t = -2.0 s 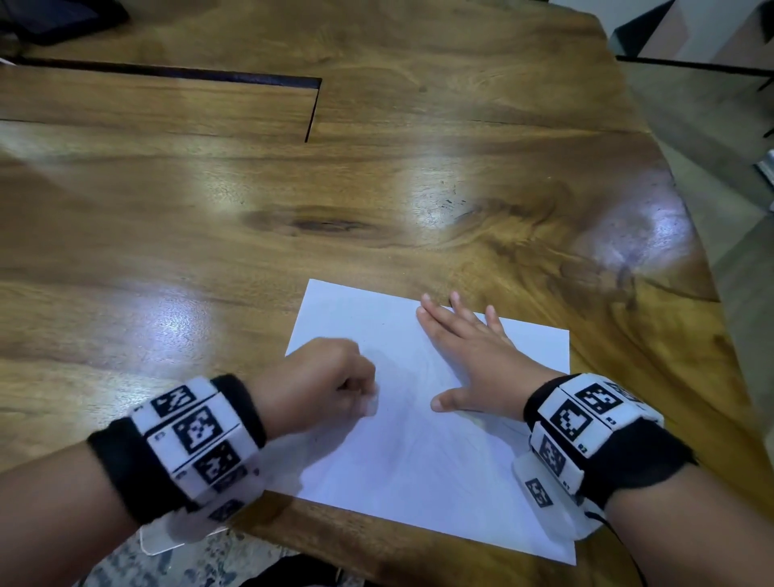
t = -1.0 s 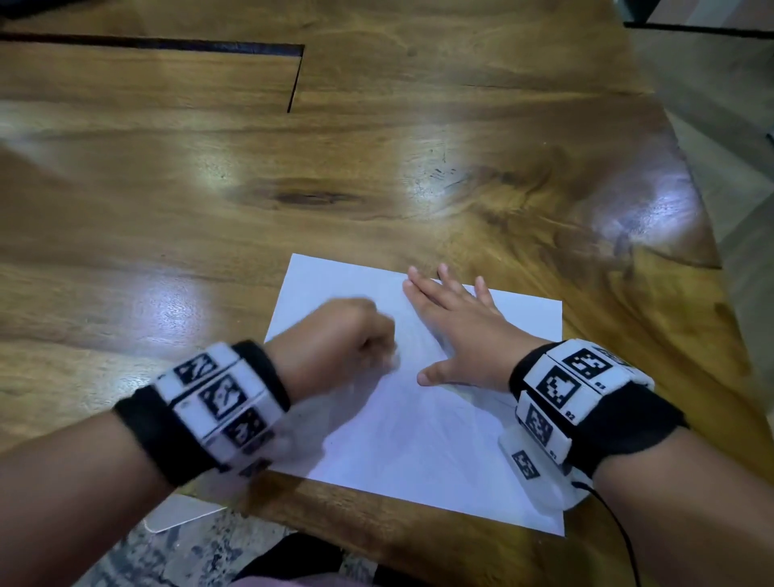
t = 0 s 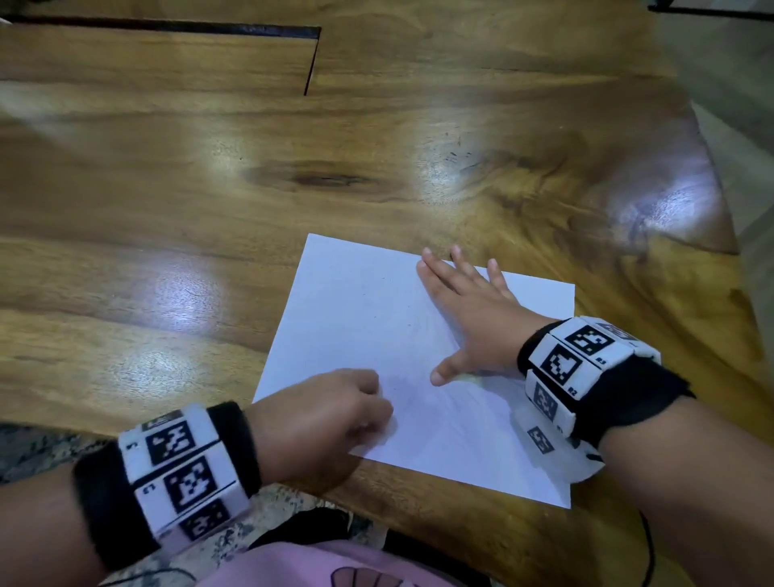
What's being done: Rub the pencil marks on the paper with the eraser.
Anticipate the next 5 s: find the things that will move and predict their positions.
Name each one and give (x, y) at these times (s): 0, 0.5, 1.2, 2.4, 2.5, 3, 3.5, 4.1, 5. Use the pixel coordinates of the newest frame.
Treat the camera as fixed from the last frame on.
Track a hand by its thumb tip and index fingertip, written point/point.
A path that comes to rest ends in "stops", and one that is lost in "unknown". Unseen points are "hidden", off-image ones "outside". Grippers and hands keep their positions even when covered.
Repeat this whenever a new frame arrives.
small white eraser: (386, 430) (391, 407) (376, 425) (366, 414) (365, 413) (414, 277) (425, 271) (424, 309) (417, 348)
left hand: (372, 438)/(369, 444) (384, 410)/(384, 417) (378, 428)/(374, 433) (364, 414)/(354, 421) (355, 418)/(349, 424) (411, 273)/(412, 266) (426, 267)/(421, 268) (422, 302)/(422, 304) (413, 352)/(402, 356)
right hand: (424, 381)/(418, 259) (424, 383)/(418, 259) (424, 381)/(418, 259) (423, 380)/(417, 258) (423, 380)/(418, 257) (435, 371)/(439, 262) (433, 370)/(438, 263) (434, 368)/(439, 262) (440, 367)/(456, 257)

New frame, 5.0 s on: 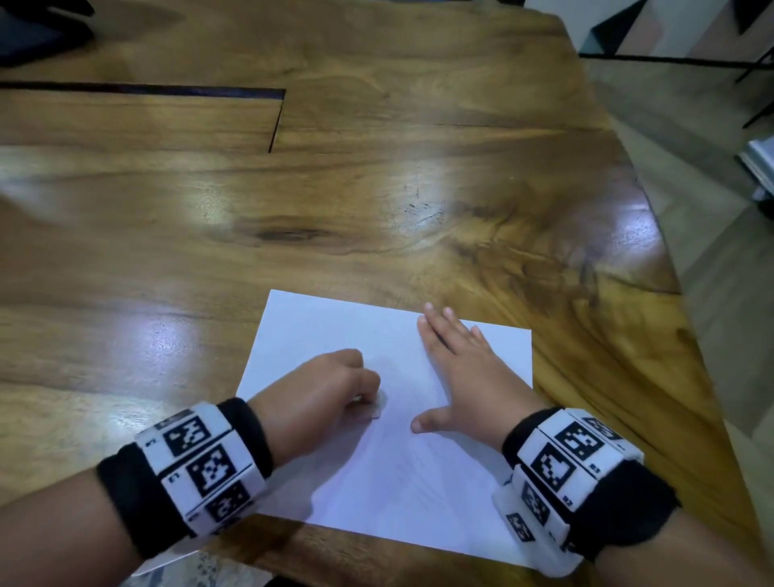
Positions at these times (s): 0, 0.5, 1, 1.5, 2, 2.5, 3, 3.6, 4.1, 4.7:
small white eraser: (377, 404) (394, 325) (401, 378) (393, 421) (379, 439) (368, 436) (381, 451) (388, 412) (363, 442) (366, 507)
left hand: (374, 408)/(363, 413) (395, 319)/(391, 319) (397, 377)/(389, 383) (388, 422)/(380, 424) (375, 445)/(366, 448) (365, 438)/(358, 440) (379, 450)/(377, 455) (384, 411)/(374, 418) (355, 442)/(348, 452) (356, 506)/(355, 523)

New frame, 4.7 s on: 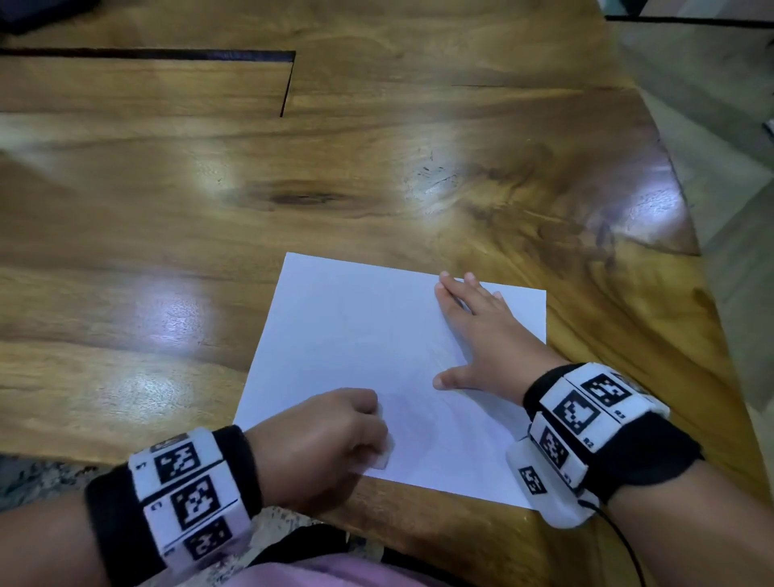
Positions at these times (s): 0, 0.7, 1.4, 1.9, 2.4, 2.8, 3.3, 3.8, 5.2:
small white eraser: (383, 454) (416, 358) (414, 449) (413, 446) (384, 369) (330, 361) (341, 275) (378, 302) (397, 294)
white sheet of paper: (394, 370) (394, 370) (394, 370) (394, 370) (392, 368) (354, 364) stops
left hand: (373, 453)/(373, 467) (414, 353)/(406, 362) (409, 451)/(407, 461) (415, 438)/(418, 447) (363, 362)/(376, 370) (322, 354)/(322, 366) (347, 269)/(342, 256) (384, 295)/(382, 287) (400, 288)/(397, 282)
right hand: (426, 378)/(435, 277) (426, 378)/(433, 277) (426, 377)/(434, 275) (425, 377)/(435, 275) (425, 377)/(433, 274) (390, 375)/(393, 278) (401, 381)/(404, 277) stops

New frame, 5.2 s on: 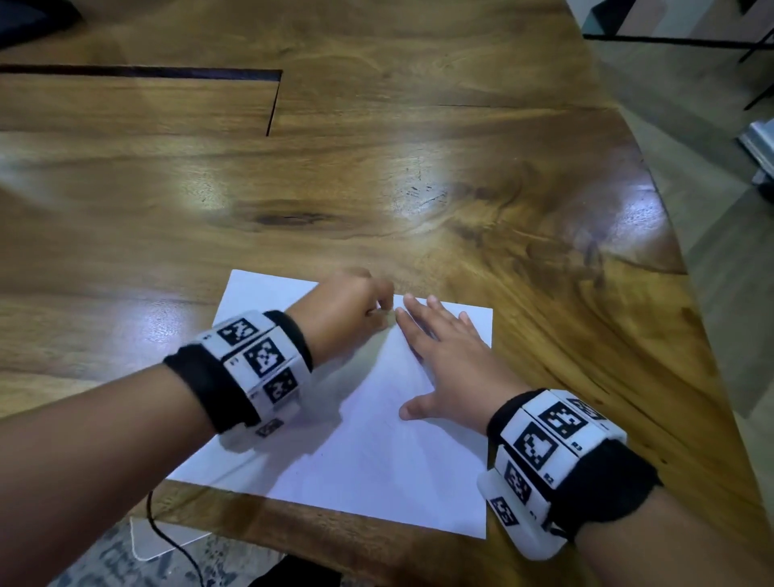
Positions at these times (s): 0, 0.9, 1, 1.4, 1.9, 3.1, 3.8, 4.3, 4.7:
small white eraser: (387, 318) (398, 353) (398, 357) (398, 364) (392, 373) (365, 387) (395, 326) (399, 377) (388, 378)
left hand: (390, 312)/(387, 305) (399, 346)/(391, 350) (400, 346)/(394, 348) (390, 345)/(388, 347) (376, 359)/(377, 358) (361, 388)/(356, 390) (394, 318)/(388, 321) (393, 378)/(381, 384) (388, 375)/(384, 373)
right hand: (390, 409)/(393, 299) (395, 408)/(399, 297) (396, 407)/(400, 296) (394, 409)/(399, 297) (393, 409)/(400, 297) (395, 409)/(400, 298) (394, 408)/(399, 298) (396, 408)/(400, 298) (402, 416)/(426, 302)

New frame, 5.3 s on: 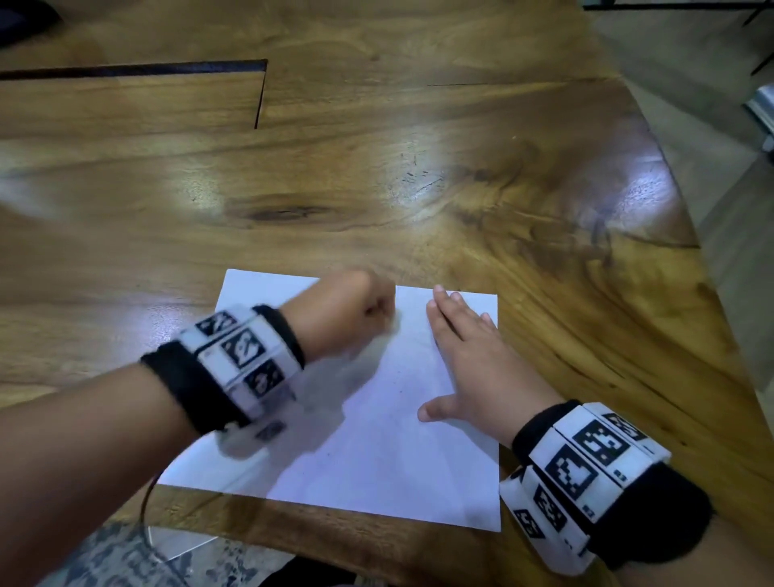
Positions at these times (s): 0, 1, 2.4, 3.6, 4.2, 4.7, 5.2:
small white eraser: (392, 322) (392, 332) (383, 387) (360, 428) (326, 485) (365, 481) (378, 458)
left hand: (388, 321)/(384, 322) (386, 326)/(380, 335) (378, 389)/(367, 397) (356, 429)/(349, 440) (332, 486)/(323, 498) (358, 479)/(356, 488) (374, 459)/(375, 467)
right hand: (409, 407)/(428, 291) (409, 409)/(426, 291) (410, 411)/(427, 294) (409, 426)/(429, 296) stops

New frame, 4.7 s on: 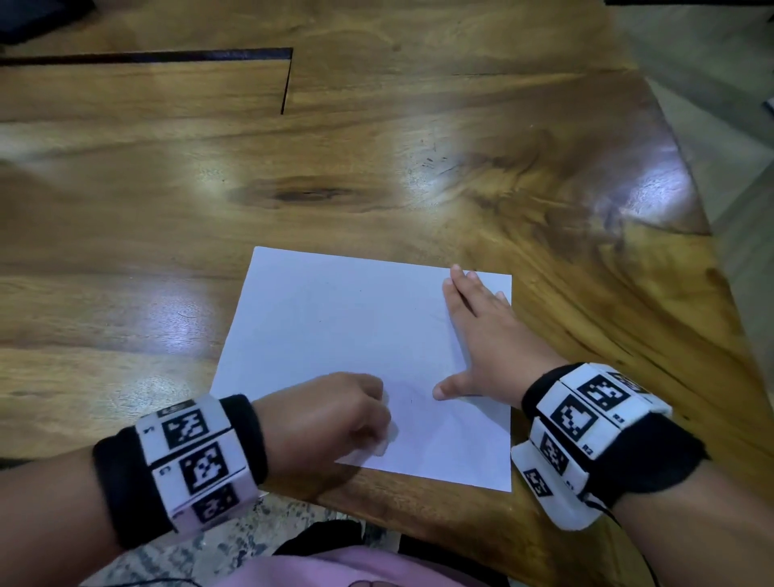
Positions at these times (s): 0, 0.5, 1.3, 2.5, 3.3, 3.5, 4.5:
small white eraser: (385, 441) (397, 420) (413, 432) (420, 283) (429, 281) (425, 337) (422, 341)
left hand: (378, 439)/(376, 446) (394, 421)/(394, 428) (404, 429)/(397, 432) (420, 281)/(415, 282) (428, 276)/(427, 273) (423, 331)/(414, 335) (418, 333)/(412, 340)
right hand: (425, 393)/(447, 273) (425, 393)/(446, 273) (424, 391)/(445, 271) (426, 374)/(444, 268) stops

